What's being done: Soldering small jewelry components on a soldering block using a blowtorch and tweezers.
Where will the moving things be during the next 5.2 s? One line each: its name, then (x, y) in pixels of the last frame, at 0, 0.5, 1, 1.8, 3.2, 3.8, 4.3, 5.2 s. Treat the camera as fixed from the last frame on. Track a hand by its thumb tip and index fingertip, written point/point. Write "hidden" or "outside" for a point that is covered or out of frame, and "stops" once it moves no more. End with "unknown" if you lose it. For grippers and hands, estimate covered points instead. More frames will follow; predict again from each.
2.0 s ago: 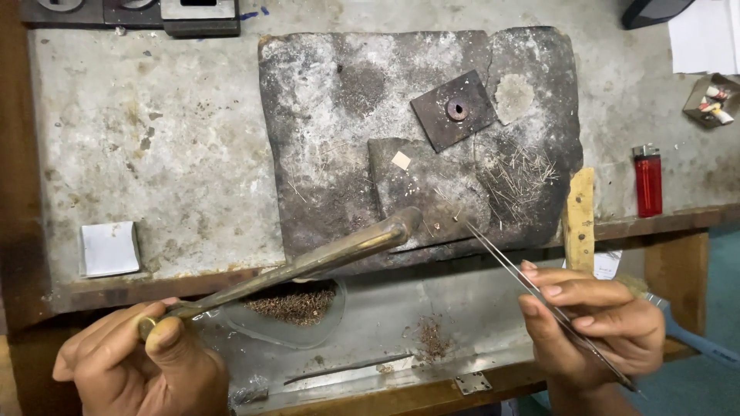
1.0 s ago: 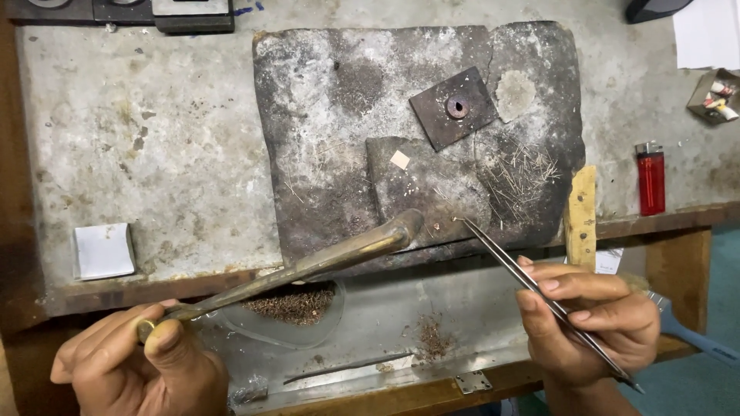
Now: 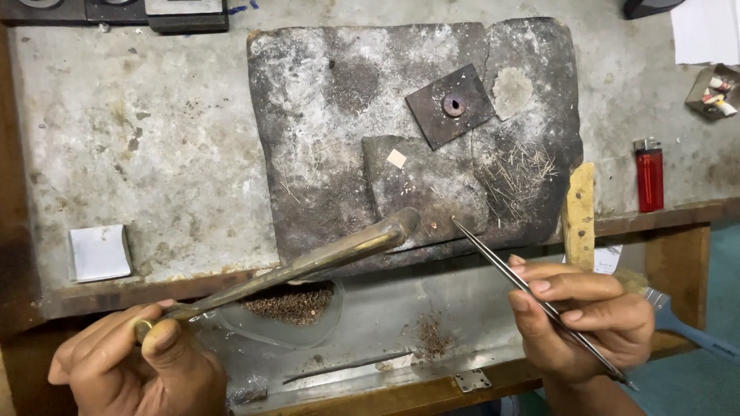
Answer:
brass blowtorch: (281, 275) (281, 275) (267, 274) (301, 318) (323, 282) (310, 282) (316, 281) (323, 279)
steel tweezers: (543, 305) (552, 311) (681, 172) (488, 407) hidden (551, 268) (543, 259) (544, 271)
red lighter: (649, 177) (649, 177) (649, 170) (503, 345) (662, 177) stops
left hand: (155, 314)/(153, 314) (156, 316)/(154, 315) (143, 325)/(156, 312) (151, 398)/(140, 381) (211, 333)/(194, 329) (186, 331)/(176, 336) (201, 327)/(183, 330) (212, 320)/(192, 320)
right hand: (515, 303)/(567, 314) (524, 314)/(579, 322) (659, 159)/(683, 171) (468, 323)/(519, 303) unknown

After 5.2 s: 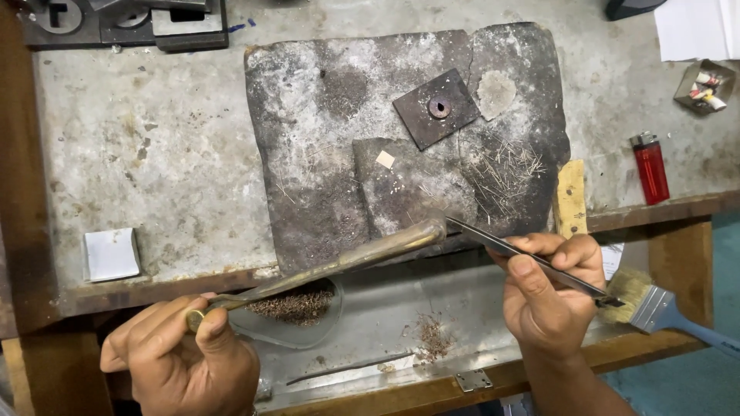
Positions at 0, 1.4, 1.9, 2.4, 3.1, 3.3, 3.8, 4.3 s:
brass blowtorch: (318, 273) (320, 269) (320, 269) (316, 271) (334, 267) stops
steel tweezers: (534, 262) (536, 254) (541, 259) (541, 260) (542, 267) (545, 268) (549, 270) (549, 274)
left hand: (212, 309)/(195, 311) (216, 307)/(197, 311) (212, 307)/(192, 313) (207, 308)/(190, 314) (232, 306)/(213, 305) (233, 304)/(218, 302) (239, 299)/(224, 298) (238, 300)/(221, 298)
right hand: (521, 264)/(559, 262) (540, 257)/(573, 255) (534, 267)/(576, 253) (531, 265)/(575, 257) (528, 270)/(564, 276) stops

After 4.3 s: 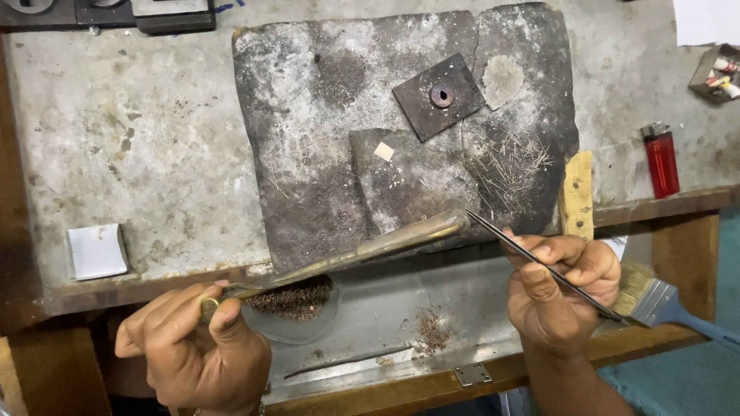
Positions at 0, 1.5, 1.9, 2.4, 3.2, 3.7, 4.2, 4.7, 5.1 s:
brass blowtorch: (335, 262) (308, 259) (299, 261) (268, 269) (267, 264) (278, 259) (296, 263) (295, 263) (306, 271)
steel tweezers: (553, 270) (534, 271) (537, 273) (519, 314) (523, 270) (540, 252) (532, 238) (539, 241) (534, 261)
left hand: (227, 301)/(210, 297) (193, 308)/(175, 307) (184, 311)/(168, 309) (138, 317)/(145, 319) (136, 316)/(132, 324) (164, 306)/(151, 316) (182, 305)/(170, 304) (179, 307)/(166, 307) (184, 302)/(175, 303)
right hand: (531, 271)/(569, 274) (523, 281)/(564, 280) (530, 284)/(570, 282) (481, 314)/(541, 309) (489, 276)/(541, 270) (533, 262)/(575, 259) (526, 248)/(561, 244) (537, 250)/(565, 247) (531, 268)/(560, 270)

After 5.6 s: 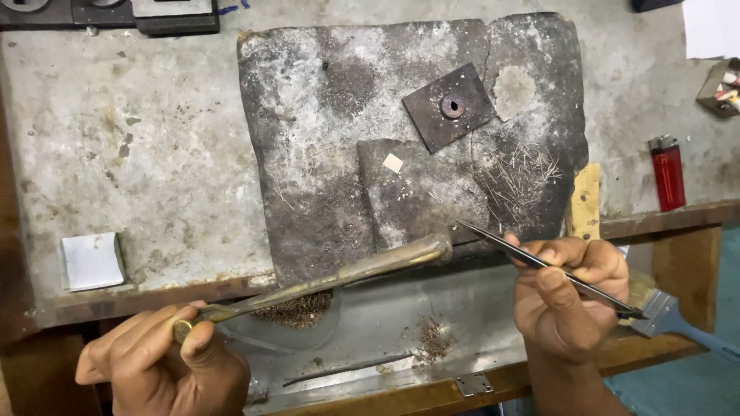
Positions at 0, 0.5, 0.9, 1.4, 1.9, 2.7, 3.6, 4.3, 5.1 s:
brass blowtorch: (317, 284) (318, 285) (321, 284) (320, 284) (317, 284) (258, 273) (222, 282) (116, 272) (315, 277)
steel tweezers: (550, 269) (547, 267) (549, 268) (548, 268) (551, 268) (560, 305) (568, 379) (456, 190) (571, 268)
left hand: (197, 318)/(186, 316) (196, 322)/(185, 317) (196, 321)/(183, 315) (195, 321)/(180, 315) (189, 323)/(177, 318) (128, 338)/(147, 330) (74, 383)/(82, 371) outside (194, 325)/(182, 329)
right hand: (548, 275)/(577, 277) (546, 274)/(576, 274) (546, 274)/(576, 273) (546, 274)/(576, 273) (546, 274)/(577, 273) (549, 308)/(576, 305) (531, 376)/(583, 382) (402, 189)/(457, 189) (561, 266)/(597, 272)

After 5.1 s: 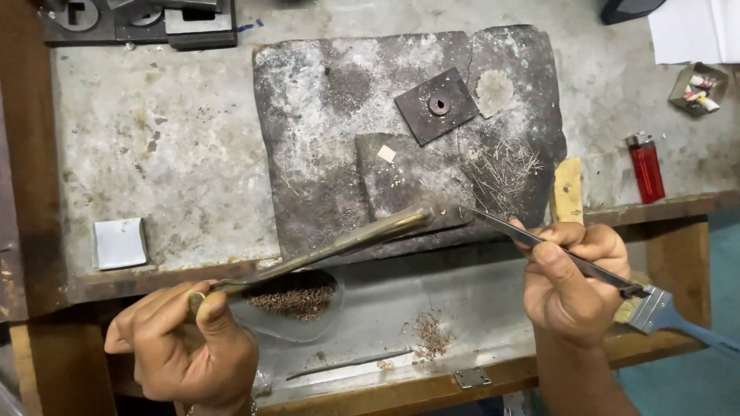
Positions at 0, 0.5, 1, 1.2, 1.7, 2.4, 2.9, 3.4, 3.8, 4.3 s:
brass blowtorch: (318, 254) (325, 249) (320, 251) (318, 253) (322, 254) (328, 253) (332, 252) (326, 247) (310, 240) (283, 233)
steel tweezers: (555, 251) (540, 238) (538, 248) (544, 248) (546, 248) (544, 252) (547, 255) (555, 256) (563, 257) (566, 283)
left hand: (210, 289)/(200, 296) (225, 279)/(218, 285) (224, 286)/(208, 287) (220, 290)/(202, 288) (219, 285)/(205, 289) (224, 284)/(211, 286) (228, 282)/(216, 284) (226, 279)/(210, 281) (205, 284)/(198, 288) (184, 292)/(182, 291)
right hand: (547, 250)/(579, 253) (535, 242)/(569, 244) (526, 252)/(562, 253) (535, 254)/(569, 255) (539, 253)/(573, 251) (539, 257)/(573, 255) (544, 261)/(576, 263) (551, 260)/(581, 262) (549, 255)/(585, 253) (538, 281)/(586, 283)

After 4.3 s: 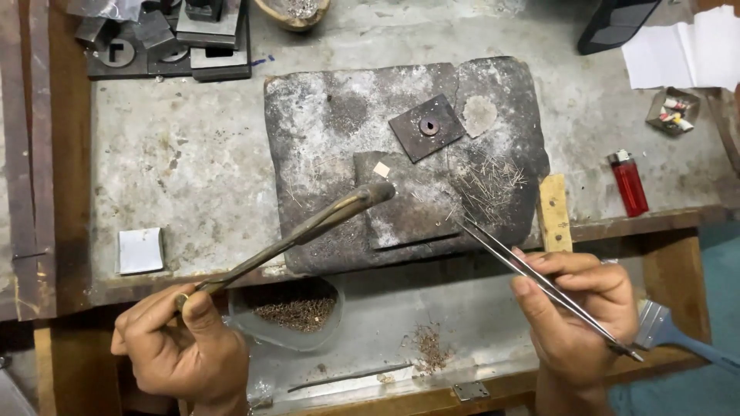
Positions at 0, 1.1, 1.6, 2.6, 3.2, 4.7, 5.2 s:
brass blowtorch: (287, 242) (270, 250) (284, 279) (307, 250) (325, 244) (329, 248) (335, 251)
steel tweezers: (548, 288) (613, 323) (440, 338) (719, 234) (584, 200) (540, 256) (534, 256)
red lighter: (629, 185) (624, 239) (426, 281) (615, 190) stops
left hand: (196, 291)/(194, 293) (173, 313)/(162, 313) (173, 332)/(167, 327) (213, 291)/(204, 303) (235, 275)/(224, 287) (236, 270)/(227, 280) (244, 269)/(234, 278)
right hand: (522, 286)/(566, 287) (589, 241)/(649, 199) (398, 278)/(421, 265) outside (553, 199)/(578, 199) (543, 261)/(563, 255) (538, 262)/(558, 257)

